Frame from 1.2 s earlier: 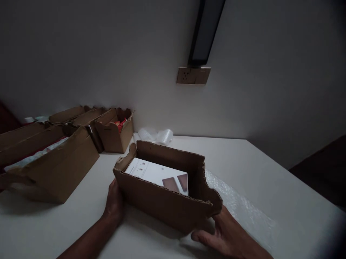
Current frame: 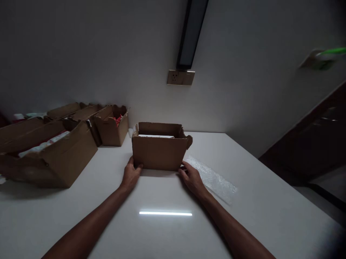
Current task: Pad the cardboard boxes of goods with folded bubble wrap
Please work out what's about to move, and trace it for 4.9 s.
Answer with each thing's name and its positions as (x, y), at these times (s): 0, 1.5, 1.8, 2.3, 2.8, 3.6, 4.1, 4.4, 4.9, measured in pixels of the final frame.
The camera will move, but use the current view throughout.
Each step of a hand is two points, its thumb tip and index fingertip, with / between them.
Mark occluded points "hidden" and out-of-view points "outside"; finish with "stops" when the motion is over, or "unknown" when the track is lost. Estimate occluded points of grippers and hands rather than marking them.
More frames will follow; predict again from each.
cardboard box with white product carton: (159, 147) (160, 140) stops
large bubble wrap sheet: (212, 180) (193, 188) (171, 193) (162, 206) (156, 218) (155, 217) (159, 227) (160, 224) (159, 214)
left hand: (141, 164)/(138, 155) (153, 187)/(150, 178) (156, 196)/(146, 178) (139, 199)/(140, 188) (145, 211)/(152, 196) outside/(137, 226) (130, 222)/(131, 224) (130, 215)/(130, 219) (130, 215)/(129, 221)
right hand: (180, 169)/(177, 161) (189, 176)/(187, 180) (182, 183)/(179, 185) (187, 182)/(191, 170) (162, 203)/(157, 189) (190, 230)/(181, 227) (214, 254)/(187, 206) outside/(186, 213) (186, 215)/(186, 220)

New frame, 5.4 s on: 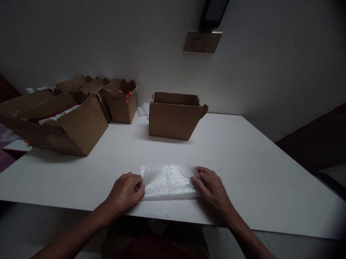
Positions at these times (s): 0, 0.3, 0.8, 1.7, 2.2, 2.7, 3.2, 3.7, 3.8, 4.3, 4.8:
large bubble wrap sheet: (169, 183) (167, 181) (166, 178) (164, 173) (162, 173) (161, 171) (162, 172) (160, 169) (161, 169) (160, 175) (158, 168)
left hand: (139, 185)/(137, 191) (140, 182)/(140, 177) (142, 185)/(149, 173) (162, 199)/(165, 198) (152, 201)/(158, 192) (150, 196)/(160, 189) (156, 181)/(159, 178) (156, 176)/(159, 172) (157, 181)/(159, 170) (154, 179)/(159, 171) (149, 181)/(147, 167)
right hand: (194, 178)/(195, 183) (190, 176)/(191, 168) (181, 161)/(179, 157) (164, 159)/(160, 152) (177, 183)/(167, 174) (174, 183)/(169, 185) (175, 182)/(171, 173) (171, 187)/(161, 183) (172, 185)/(162, 182) (174, 186)/(167, 179) (170, 176)/(163, 169)

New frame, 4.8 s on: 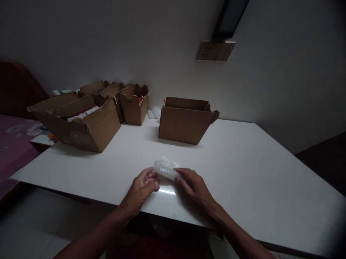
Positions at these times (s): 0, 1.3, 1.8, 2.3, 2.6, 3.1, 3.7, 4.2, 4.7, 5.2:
cardboard box with white product carton: (185, 121) (185, 121) (189, 121) (192, 151) (188, 154) (190, 156) (188, 157) (188, 157) (185, 156) (194, 145)
large bubble wrap sheet: (167, 169) (187, 165) (200, 159) (274, 189) (231, 133) (223, 147) hidden hidden (226, 141) (226, 141)
left hand: (159, 181)/(157, 168) (169, 158)/(169, 149) (178, 114)/(182, 112) (175, 151)/(180, 156) (176, 155)/(181, 160) (176, 156)/(178, 162) (174, 156)/(178, 162) (173, 157)/(178, 163) (149, 161)/(147, 140) (168, 156)/(163, 140)
right hand: (178, 178)/(172, 170) (190, 165)/(185, 168) (201, 160)/(196, 167) (268, 188)/(241, 188) (233, 139)/(221, 135) (214, 143)/(213, 148) (205, 148)/(206, 150) (208, 148)/(208, 152) (260, 145)/(249, 142) (215, 165)/(214, 164)

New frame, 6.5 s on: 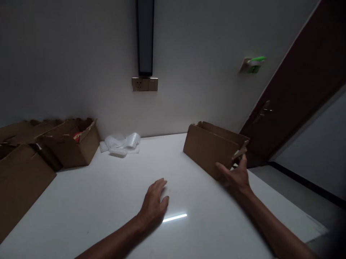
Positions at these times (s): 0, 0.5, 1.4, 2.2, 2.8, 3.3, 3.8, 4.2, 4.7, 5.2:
cardboard box with white product carton: (187, 156) (208, 132) (204, 131) stops
cardboard box with snack bags: (21, 187) (21, 187) (21, 187) (44, 202) (95, 203) (123, 187) (121, 188) (70, 207) (70, 208) (79, 200)
small bubble wrap sheet: (118, 153) (118, 153) (118, 153) (118, 153) (118, 153) (118, 153) (118, 153) (118, 153) (118, 150) (163, 174)
left hand: (165, 199)/(166, 182) (166, 200)/(172, 196) (145, 195)/(149, 185) outside outside (75, 238)/(70, 207) (69, 229)/(71, 204) (9, 243)/(11, 226) (15, 240)/(22, 225) (26, 241)/(28, 220)

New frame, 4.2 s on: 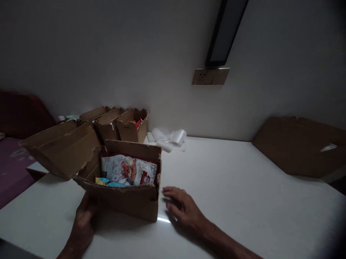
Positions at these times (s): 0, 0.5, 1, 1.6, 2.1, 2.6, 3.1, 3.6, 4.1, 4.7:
cardboard box with snack bags: (124, 183) (125, 185) (135, 181) (174, 164) (177, 161) (177, 165) stops
small bubble wrap sheet: (165, 147) (165, 145) (219, 188) (219, 188) (213, 186) (238, 228) outside outside outside outside
left hand: (100, 196)/(98, 183) (102, 195)/(102, 185) (108, 200)/(106, 184) (156, 183)/(148, 169) (158, 179)/(152, 167) (170, 219)/(166, 192) outside/(186, 223) outside outside outside
right hand: (170, 203)/(163, 191) (170, 148)/(168, 144) (230, 180)/(228, 176) (198, 189)/(194, 176) (222, 187)/(217, 177) (269, 241)/(249, 224) outside (235, 254)/(227, 228) (214, 228)/(205, 222) (203, 247)/(192, 227)

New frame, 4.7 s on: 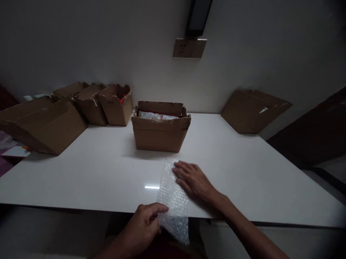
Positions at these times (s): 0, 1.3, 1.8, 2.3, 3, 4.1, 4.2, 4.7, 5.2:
cardboard box with snack bags: (160, 128) (160, 128) (160, 128) (160, 128) (160, 128) (162, 124) (161, 124) (159, 120) (165, 126)
small bubble wrap sheet: (174, 200) (172, 180) (171, 180) (171, 179) (168, 188) (158, 122) (158, 123) (155, 120) hidden
left hand: (164, 219)/(172, 215) (164, 192)/(166, 175) (160, 184)/(163, 173) (159, 192)/(153, 175) (163, 188)/(163, 186) (141, 134)/(147, 131) (141, 134)/(147, 131) (139, 130)/(129, 114) (153, 131)/(148, 123)
right hand: (179, 179)/(173, 170) (182, 197)/(174, 192) (185, 195)/(181, 185) (181, 187)/(177, 181) (175, 189)/(171, 183) (166, 119)/(164, 123) (165, 122)/(166, 127) (182, 106)/(181, 108) (185, 136)/(184, 134)

